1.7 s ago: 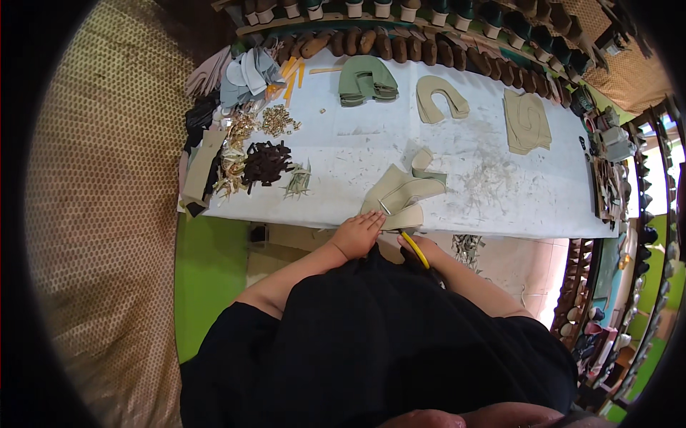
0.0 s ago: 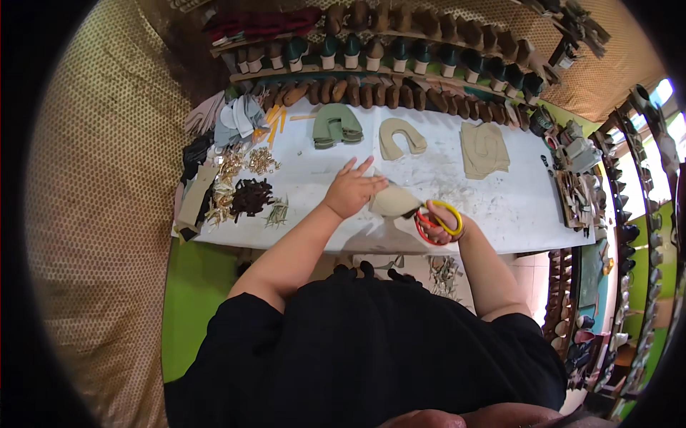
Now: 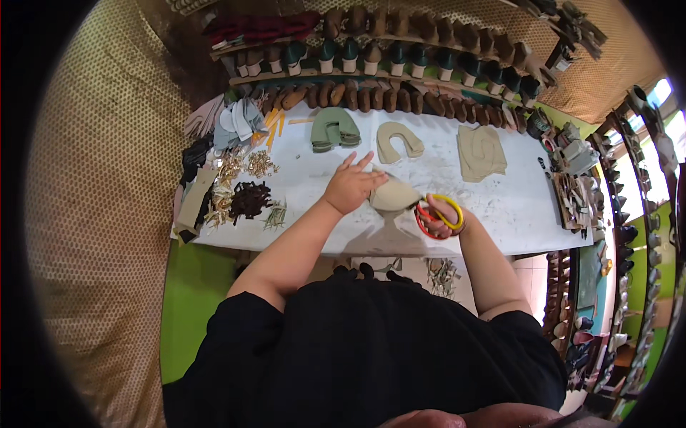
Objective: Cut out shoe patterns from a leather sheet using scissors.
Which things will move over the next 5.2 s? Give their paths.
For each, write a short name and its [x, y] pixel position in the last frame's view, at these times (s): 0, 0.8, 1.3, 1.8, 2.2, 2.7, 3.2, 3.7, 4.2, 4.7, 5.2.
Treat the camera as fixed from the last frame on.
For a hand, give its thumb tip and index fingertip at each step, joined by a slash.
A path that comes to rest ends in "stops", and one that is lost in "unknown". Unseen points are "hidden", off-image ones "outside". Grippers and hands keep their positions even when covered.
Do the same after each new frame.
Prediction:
yellow and red handled scissors: [432, 213] [405, 260] [399, 276] [390, 277] [383, 277] [382, 281] [385, 280] [394, 284] [390, 285] stops
beige U-shaped leather piece with pointed base: [392, 195] [372, 249] [370, 256] [368, 254] [366, 253] [367, 251] [372, 248] [375, 254] stops
left hand: [369, 187]/[386, 179] [353, 262]/[359, 256] [350, 261]/[358, 230] [348, 255]/[354, 252] [346, 257]/[353, 254] [348, 258]/[355, 254] [358, 260]/[363, 256] [354, 262]/[359, 238] [349, 265]/[354, 237] [348, 266]/[359, 246] [347, 267]/[358, 247]
right hand: [429, 193]/[431, 220] [391, 256]/[408, 267] [387, 270]/[394, 284] [379, 268]/[387, 285] [372, 267]/[379, 284] [370, 269]/[377, 290] [374, 273]/[383, 290] [380, 275]/[390, 292] [376, 276]/[381, 287] [376, 280]/[382, 286] [374, 280]/[378, 280]

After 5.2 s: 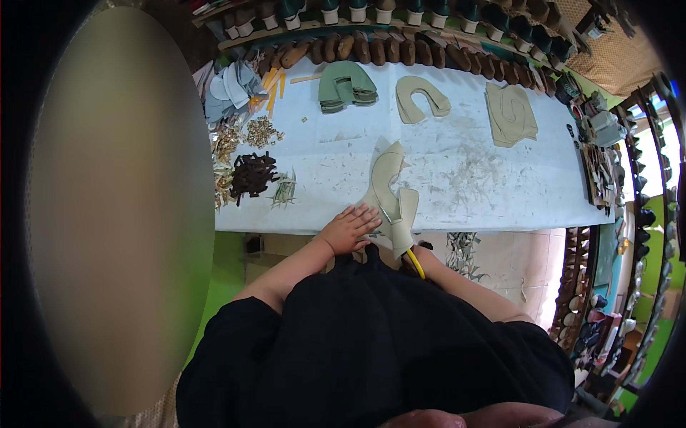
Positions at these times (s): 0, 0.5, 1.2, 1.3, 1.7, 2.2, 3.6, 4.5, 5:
yellow and red handled scissors: [414, 261] [412, 260] [410, 256] [410, 254] [406, 251] [405, 246] [409, 225] [409, 210] [444, 196]
beige U-shaped leather piece with pointed base: [399, 230] [395, 230] [391, 232] [390, 230] [387, 227] [382, 223] [370, 213] [362, 213] [406, 205]
beige U-shaped leather piece with squared corner: [384, 172] [384, 173] [382, 173] [384, 172] [382, 172] [381, 171] [378, 166] stops
left hand: [368, 242]/[380, 220] [368, 242]/[380, 221] [367, 242]/[380, 221] [367, 242]/[380, 221] [365, 241]/[380, 221] [364, 241]/[379, 223] [365, 241]/[374, 225] [368, 239]/[374, 222] [356, 203]/[357, 196]
right hand: [398, 254]/[401, 253] [397, 254]/[399, 256] [394, 243]/[397, 253] [394, 239]/[397, 251] [388, 239]/[384, 237] [390, 229]/[385, 236] [391, 222]/[398, 231] [391, 202]/[406, 218] [443, 203]/[456, 194]

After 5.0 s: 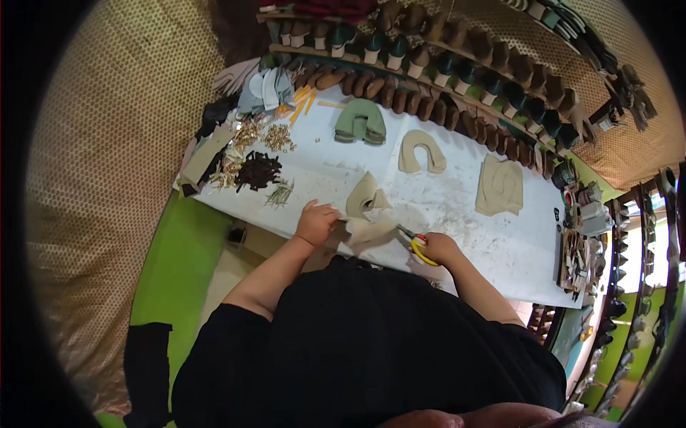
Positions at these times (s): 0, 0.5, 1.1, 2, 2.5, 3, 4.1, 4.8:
yellow and red handled scissors: [416, 243] [469, 233] [470, 230] [474, 232] [473, 234] [474, 231] hidden [472, 230]
beige U-shaped leather piece with pointed base: [366, 228] [327, 199] [299, 172] [343, 169] [325, 171] stops
beige U-shaped leather piece with squared corner: [362, 196] [362, 196] [362, 196] [362, 196] [364, 201] [390, 164] [374, 202] [367, 199]
left hand: [337, 225]/[339, 219] [305, 191]/[308, 186] [285, 146]/[282, 147] [340, 186]/[339, 168] [363, 193]/[354, 181] [384, 160]/[379, 158] [359, 227]/[359, 201] unknown
right hand: [412, 248]/[427, 245] [467, 239]/[477, 235] [468, 236]/[477, 233] [472, 241]/[481, 241] stops

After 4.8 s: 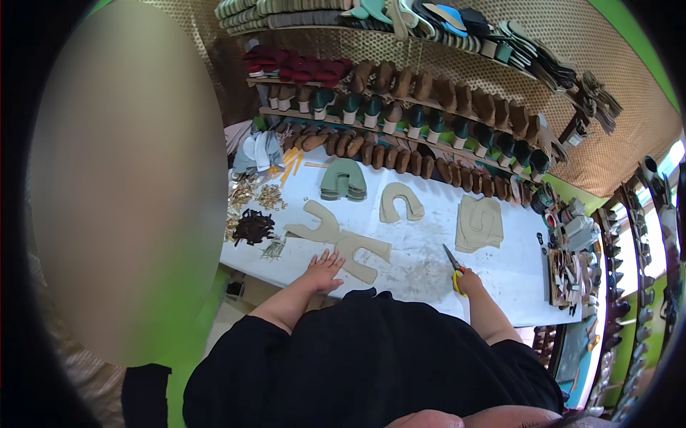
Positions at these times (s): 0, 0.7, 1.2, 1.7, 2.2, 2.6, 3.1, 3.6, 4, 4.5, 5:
beige U-shaped leather piece with pointed base: [319, 226] [319, 226] [319, 226] [308, 222] [296, 218] [306, 198] [308, 225] stops
beige U-shaped leather piece with squared corner: [354, 251] [354, 251] [354, 251] [354, 251] [354, 251] [354, 251] [350, 247] [353, 257] [348, 252] [347, 223] [373, 216]
right hand: [454, 276]/[466, 275] [450, 276]/[454, 271] [366, 255]/[381, 240] [330, 233]/[346, 225] [315, 210]/[315, 200] [318, 211]/[326, 200] [343, 259]/[358, 233] [358, 255]/[371, 237] [355, 252]/[360, 244] [363, 228]/[364, 222] [397, 239]/[403, 231]

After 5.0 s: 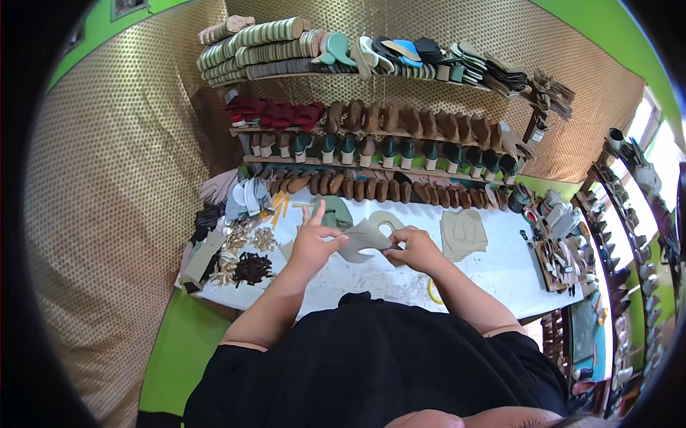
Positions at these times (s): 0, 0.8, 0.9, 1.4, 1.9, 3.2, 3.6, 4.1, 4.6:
yellow and red handled scissors: [434, 289] [434, 289] [434, 289] [434, 289] [435, 281] [433, 297] [399, 325] [382, 317] [375, 316]
beige U-shaped leather piece with squared corner: [362, 238] [347, 274] stops
left hand: [346, 242]/[344, 237] [329, 289]/[316, 275] [337, 298]/[328, 277] [351, 305]/[357, 289] [350, 303]/[355, 286] [364, 304]/[365, 287] stops
right hand: [387, 254]/[391, 246] [412, 275]/[422, 267] [427, 287]/[438, 275] [439, 296]/[449, 280] [437, 301]/[446, 285] [432, 307]/[438, 298] [394, 323]/[398, 336] [375, 317]/[378, 328] [370, 312]/[377, 325]

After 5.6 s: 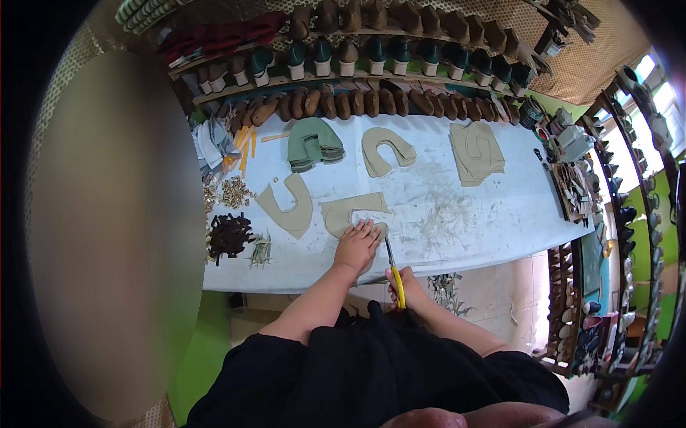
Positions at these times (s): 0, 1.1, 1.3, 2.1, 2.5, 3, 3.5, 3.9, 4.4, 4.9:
yellow and red handled scissors: [394, 273] [395, 266] [394, 266] [393, 263] [393, 263] [392, 267] [393, 268] [403, 274] [418, 291] [425, 292]
beige U-shaped leather piece with squared corner: [347, 212] [347, 213] [347, 213] [347, 212] [348, 213] [347, 213] [348, 213] [354, 214] [361, 242] [366, 241]
right hand: [385, 270]/[395, 278] [386, 259]/[390, 271] [386, 260]/[390, 271] [386, 256]/[389, 268] [385, 258]/[389, 269] [384, 262]/[388, 273] [385, 262]/[389, 273] [395, 270]/[397, 278] [411, 290]/[414, 291] [417, 293]/[417, 291]

